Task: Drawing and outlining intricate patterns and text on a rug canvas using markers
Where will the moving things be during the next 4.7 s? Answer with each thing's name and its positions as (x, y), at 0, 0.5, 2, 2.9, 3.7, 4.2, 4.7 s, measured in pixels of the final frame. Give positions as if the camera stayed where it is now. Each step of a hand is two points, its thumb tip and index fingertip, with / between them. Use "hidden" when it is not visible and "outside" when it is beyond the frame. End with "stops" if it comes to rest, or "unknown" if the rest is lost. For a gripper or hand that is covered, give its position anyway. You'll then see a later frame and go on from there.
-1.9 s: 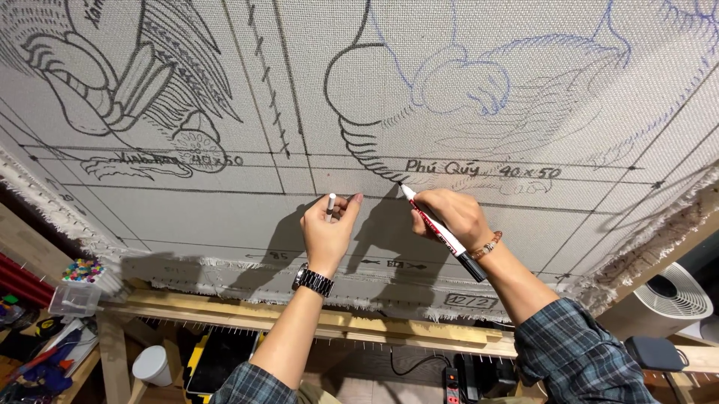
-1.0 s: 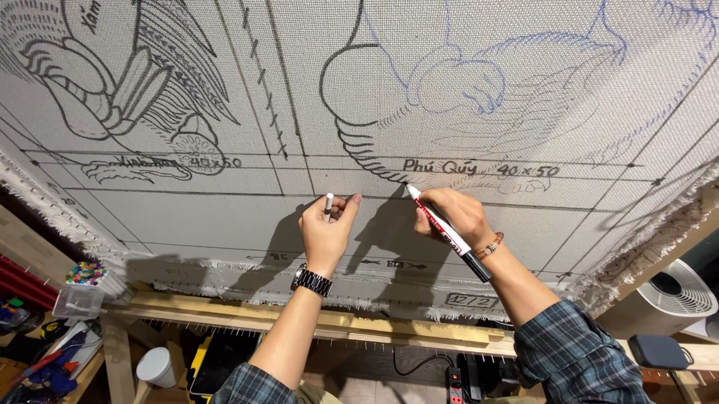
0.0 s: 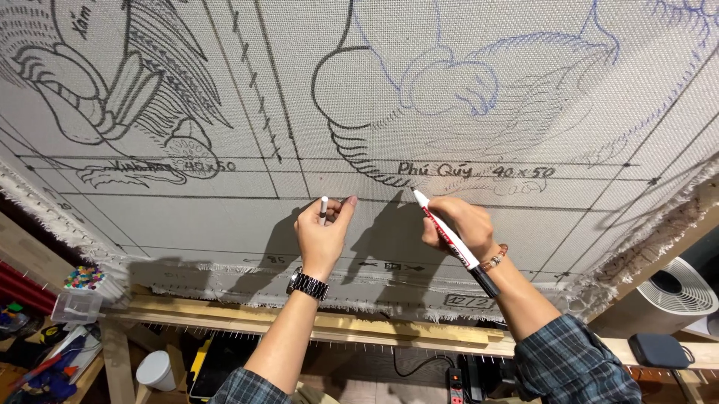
thick white marker with red label and black end: (454, 241) (442, 238) (453, 241) (458, 238) (469, 248) (478, 267) (482, 263)
thin white marker with black grip: (322, 213) (323, 213) (322, 213) (321, 212) (321, 215) (345, 222) (364, 221)
small white marker cap: (325, 203) (324, 203) (323, 202) (324, 202) (322, 205) (348, 212) (370, 211)
left hand: (352, 201)/(346, 213) (353, 201)/(345, 213) (352, 201)/(345, 213) (352, 201)/(345, 214) (352, 202)/(345, 215) (372, 209)/(367, 224) (385, 212)/(379, 227)
right hand: (425, 217)/(431, 206) (414, 214)/(418, 205) (424, 218)/(430, 207) (427, 210)/(431, 199) (439, 223)/(447, 211) (449, 242)/(457, 231) (462, 236)/(470, 228)

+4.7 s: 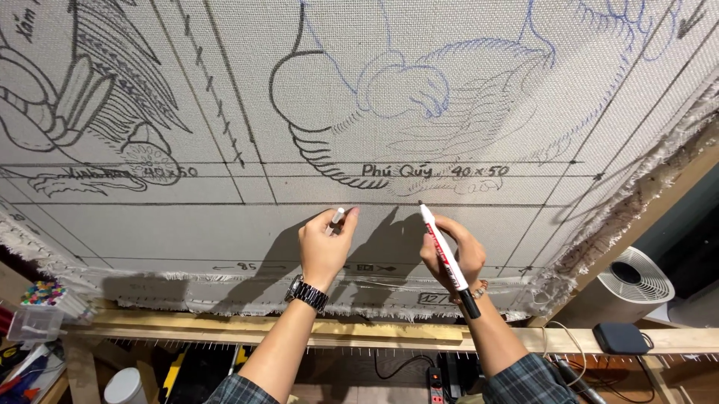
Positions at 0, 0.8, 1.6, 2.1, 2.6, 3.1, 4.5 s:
thick white marker with red label and black end: (448, 259) (431, 249) (433, 248) (442, 245) (448, 243) (477, 244) (471, 250)
right hand: (428, 234)/(435, 226) (408, 224)/(414, 213) (412, 221)/(417, 212) (422, 219)/(428, 210) (428, 216)/(435, 208) (458, 215)/(472, 207) (440, 219)/(450, 210)

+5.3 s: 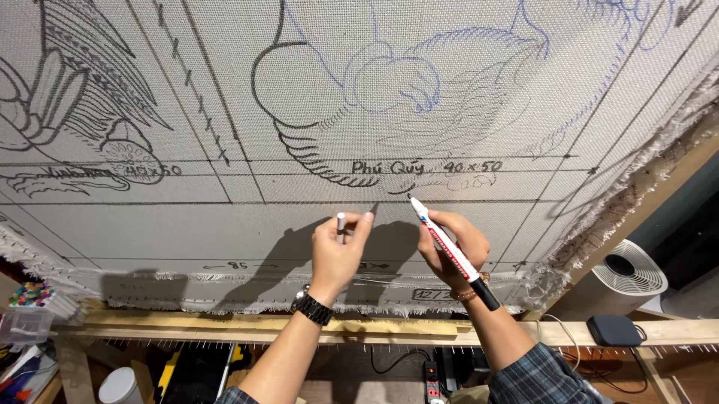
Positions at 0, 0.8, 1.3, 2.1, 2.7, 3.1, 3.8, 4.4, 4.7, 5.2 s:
thick white marker with red label and black end: (453, 252) (457, 240) (457, 240) (408, 247) (397, 246) (378, 252) (359, 242) (342, 238) stops
thin white marker with black grip: (340, 230) (336, 223) (337, 223) (357, 235) (403, 240) (445, 240) (411, 250) (473, 246) (464, 230) (452, 227)
small white marker cap: (340, 219) (338, 210) (338, 212) (344, 210) (405, 202) (453, 196) (396, 228) (368, 214) stops
left hand: (370, 220)/(371, 227) (359, 213)/(360, 212) (358, 214)/(360, 214) (393, 217)/(402, 217) (400, 246)/(411, 230) (384, 232)/(391, 229) (390, 219)/(396, 213) (364, 211)/(368, 205) stops
right hand: (422, 224)/(429, 217) (426, 212)/(433, 204) (425, 212)/(432, 205) (404, 253)/(413, 234) (392, 243)/(395, 230) (449, 213)/(433, 209) (406, 235)/(385, 222) (453, 223)/(455, 207) (435, 212)/(436, 201) (430, 207)/(431, 202)

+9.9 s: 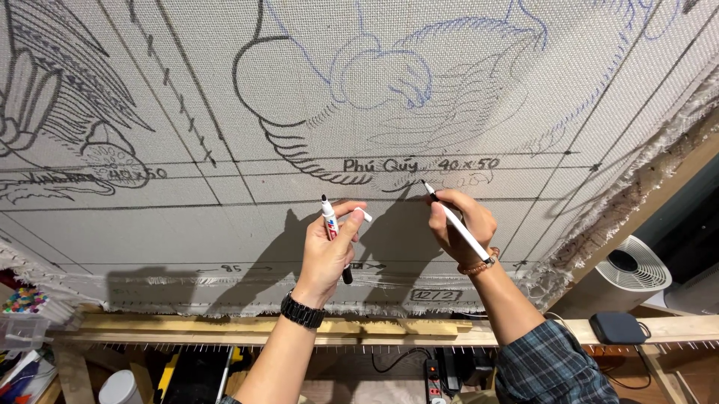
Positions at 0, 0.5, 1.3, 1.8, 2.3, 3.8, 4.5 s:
right hand: (437, 204)/(440, 198) (424, 208)/(425, 202) (428, 203)/(427, 197) (430, 207)/(431, 201) (429, 203)/(429, 197) (431, 206)/(432, 199) (436, 202)/(436, 195)

